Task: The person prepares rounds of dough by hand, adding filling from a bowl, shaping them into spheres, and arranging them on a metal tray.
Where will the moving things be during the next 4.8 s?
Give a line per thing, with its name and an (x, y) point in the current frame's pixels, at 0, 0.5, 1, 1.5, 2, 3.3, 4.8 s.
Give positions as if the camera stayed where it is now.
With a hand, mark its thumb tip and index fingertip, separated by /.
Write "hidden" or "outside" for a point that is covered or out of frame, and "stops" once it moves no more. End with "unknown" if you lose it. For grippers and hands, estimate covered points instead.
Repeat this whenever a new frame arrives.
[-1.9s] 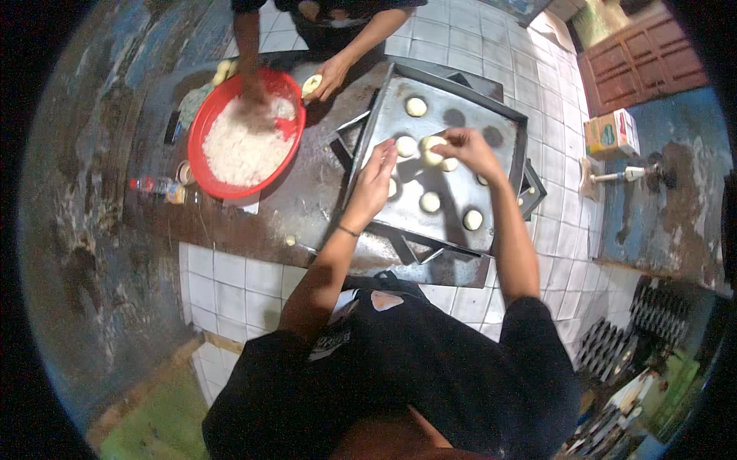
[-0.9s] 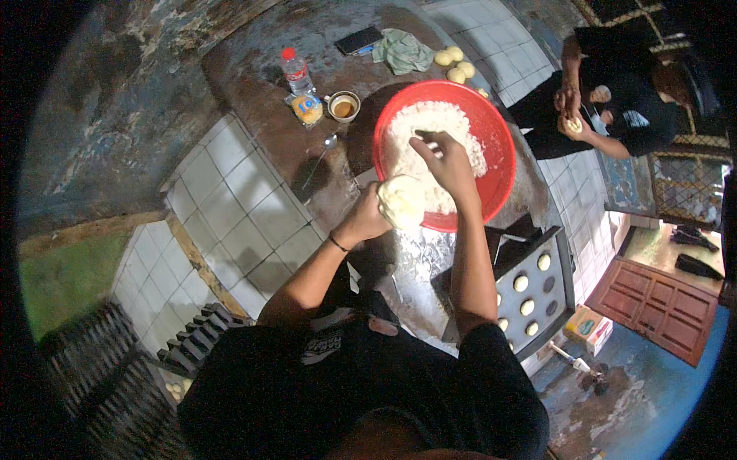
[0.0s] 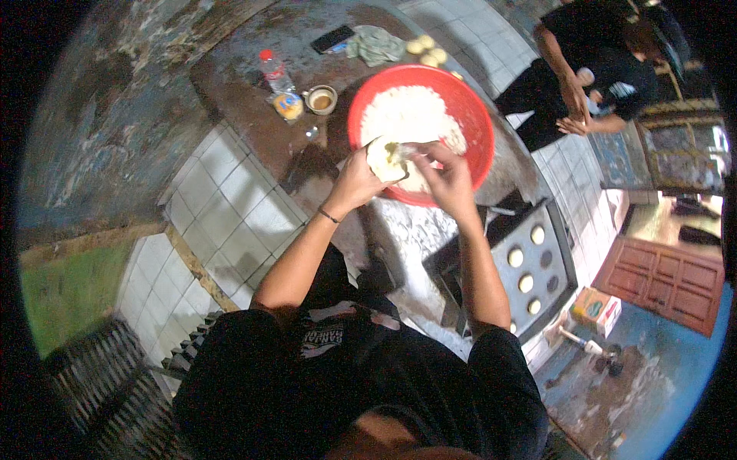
pale dough round: (386, 160) (488, 257) (535, 311) (547, 313) (560, 306) (560, 296) hidden
left hand: (403, 174)/(394, 149) (490, 277)/(497, 253) (532, 319)/(536, 307) (551, 326)/(555, 308) (568, 314)/(570, 291) (551, 306)/(569, 284) outside
right hand: (416, 158)/(412, 147) (505, 298)/(524, 268) (541, 327)/(542, 309) (550, 323)/(553, 310) (559, 310)/(563, 298) (558, 298)/(563, 292) (456, 380)/(453, 364)

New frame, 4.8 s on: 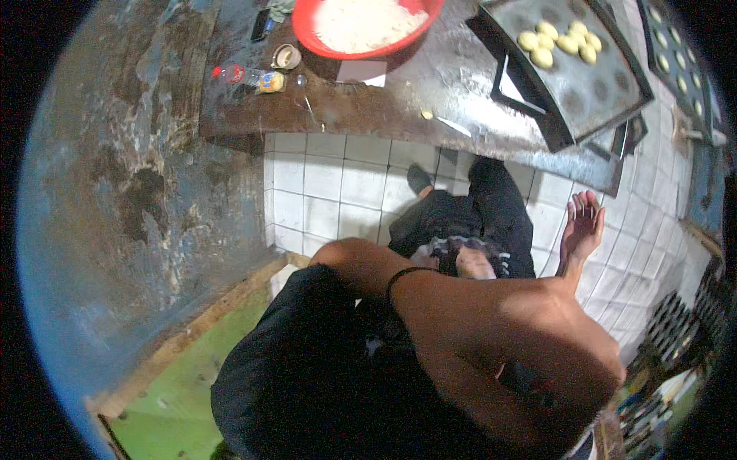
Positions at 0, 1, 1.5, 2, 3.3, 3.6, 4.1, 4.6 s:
pale dough round: hidden (548, 56) (530, 7) (338, 53) outside outside (623, 68) (645, 32)
left hand: (515, 446)/(573, 434) (504, 43)/(502, 46) outside/(515, 8) (369, 64)/(353, 49) (406, 10)/outside (512, 48)/(507, 21) (582, 57)/(583, 58) (620, 17)/(615, 6)
right hand: (603, 211)/(589, 193) (542, 61)/(543, 66) outside/(526, 10) (346, 15)/(350, 6) (414, 7)/outside (509, 38)/outside (589, 77)/(596, 22) (604, 46)/(592, 25)

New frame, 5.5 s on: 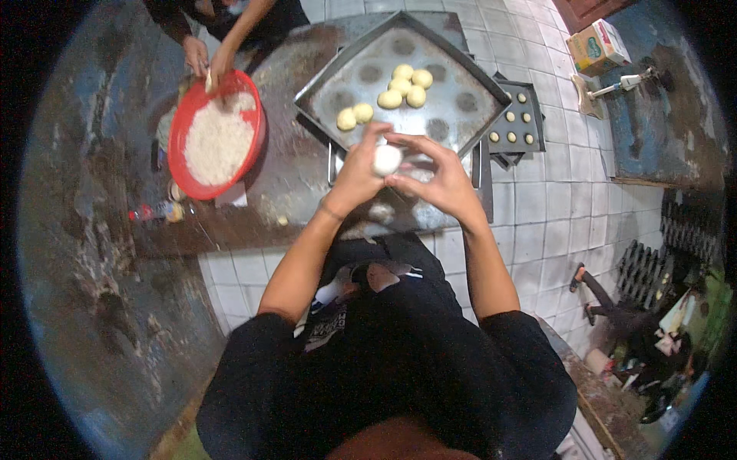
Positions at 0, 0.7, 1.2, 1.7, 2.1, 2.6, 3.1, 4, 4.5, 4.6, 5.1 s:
pale dough round: (387, 159) (400, 163) stops
pale dough round: (363, 113) (363, 113) (361, 116) (334, 125) (216, 161) (183, 216) (180, 213) (256, 151) (300, 128) (305, 124) (316, 102)
left hand: (398, 165)/(389, 129) (320, 203)/(297, 182) (357, 132)/(351, 113) (319, 106)/(342, 117) (200, 151)/(216, 148) (196, 215)/(187, 210) (191, 211)/(188, 205) (275, 158)/(267, 140) (311, 144)/(307, 116) (308, 132)/(312, 115) (309, 100)/(298, 87)
right hand: (390, 179)/(393, 147) (392, 176)/(403, 145) (369, 125)/(366, 115) (341, 134)/(347, 128) (225, 121)/(230, 136) (194, 161)/(191, 150) (193, 150)/(195, 150) (262, 175)/(223, 145) (314, 129)/(314, 119) (319, 135)/(320, 101) (330, 96)/(322, 91)

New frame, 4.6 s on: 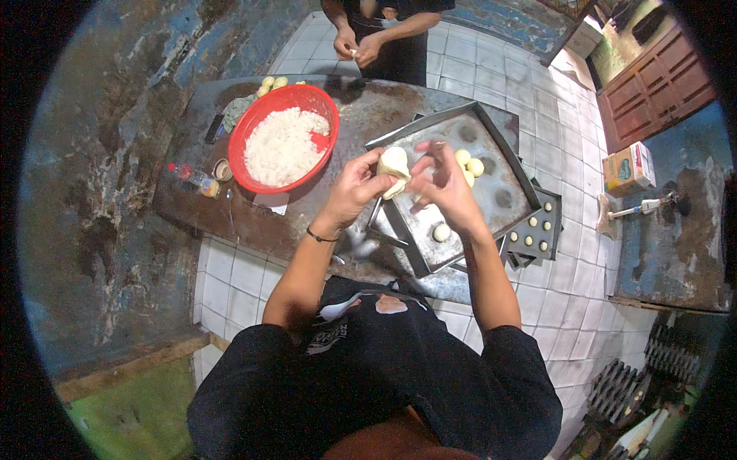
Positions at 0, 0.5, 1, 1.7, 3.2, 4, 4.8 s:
pale dough round: (394, 169) (411, 157) (428, 171) (405, 163) hidden (402, 163) (402, 163)
pale dough round: (445, 176) (445, 176) (445, 176) (445, 176) (343, 166) (228, 213) (252, 171)
left hand: (395, 176)/(402, 165) (408, 153)/(400, 139) (459, 184)/(451, 148) (359, 194)/(328, 156) (316, 140)/(334, 152) (237, 215)/(231, 207) (272, 174)/(268, 162)
right hand: (409, 182)/(412, 157) (422, 156)/(416, 150) (425, 187)/(420, 177) (405, 167)/(407, 154) (335, 145)/(337, 151) (270, 154)/(267, 152) (273, 170)/(252, 169)

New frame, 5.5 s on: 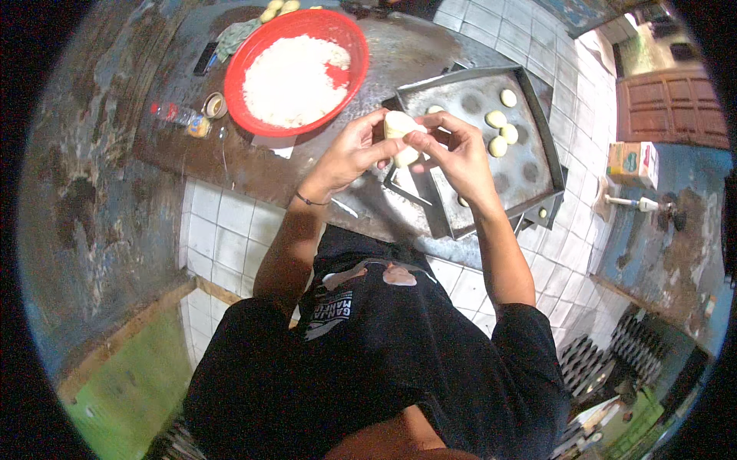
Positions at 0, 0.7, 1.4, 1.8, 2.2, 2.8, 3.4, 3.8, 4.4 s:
pale dough round: (402, 136) (483, 150) (513, 178) (507, 185) (489, 185) (502, 184) stops
pale dough round: (497, 146) (497, 146) (497, 146) (497, 146) (497, 146) (446, 147) (293, 114) (249, 143) (246, 126)
left hand: (404, 143)/(409, 125) (511, 146)/(507, 133) (520, 190)/(527, 156) (490, 184)/(493, 141) (392, 175)/(377, 141) (435, 132)/(436, 132) (255, 99)/(269, 95) (254, 146)/(252, 132) (259, 129)/(254, 120)
right hand: (406, 144)/(412, 123) (474, 167)/(474, 144) (515, 207)/(517, 196) (501, 193)/(511, 181) (485, 178)/(503, 166) (452, 147)/(451, 144) (281, 102)/(283, 107) (281, 84)/(294, 79) (269, 90)/(273, 88)

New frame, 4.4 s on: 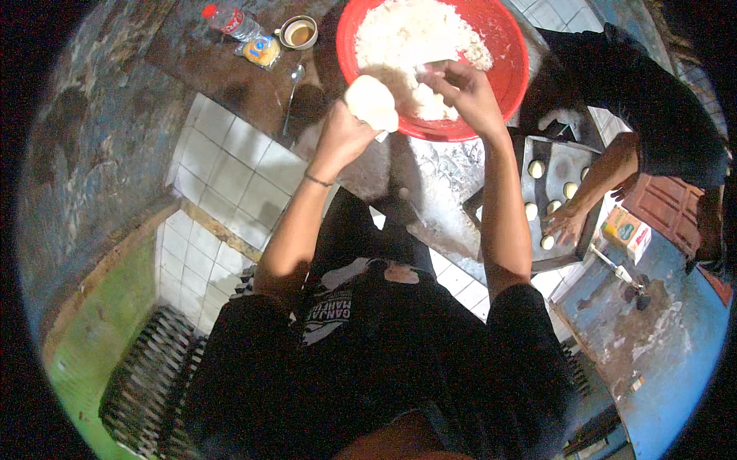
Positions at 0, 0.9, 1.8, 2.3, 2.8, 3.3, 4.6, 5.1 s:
pale dough round: (371, 103) (561, 259) (589, 297) (578, 293) (568, 234) stops
pale dough round: (572, 206) (572, 206) (572, 206) (572, 206) (572, 206) (570, 204) (443, 175) (334, 114)
left hand: (392, 121)/(386, 102) (555, 266)/(557, 245) (592, 306)/(604, 288) (565, 283)/(588, 265) (536, 243)/(556, 203) (519, 233)/(534, 197) (447, 189)/(449, 155) (345, 122)/(336, 106)
right hand: (428, 78)/(425, 72) (554, 270)/(566, 240) (577, 275)/(581, 267) (563, 294)/(581, 275) (559, 229)/(573, 229) (562, 210)/(572, 200) (454, 105)/(459, 99) (417, 71)/(418, 63)

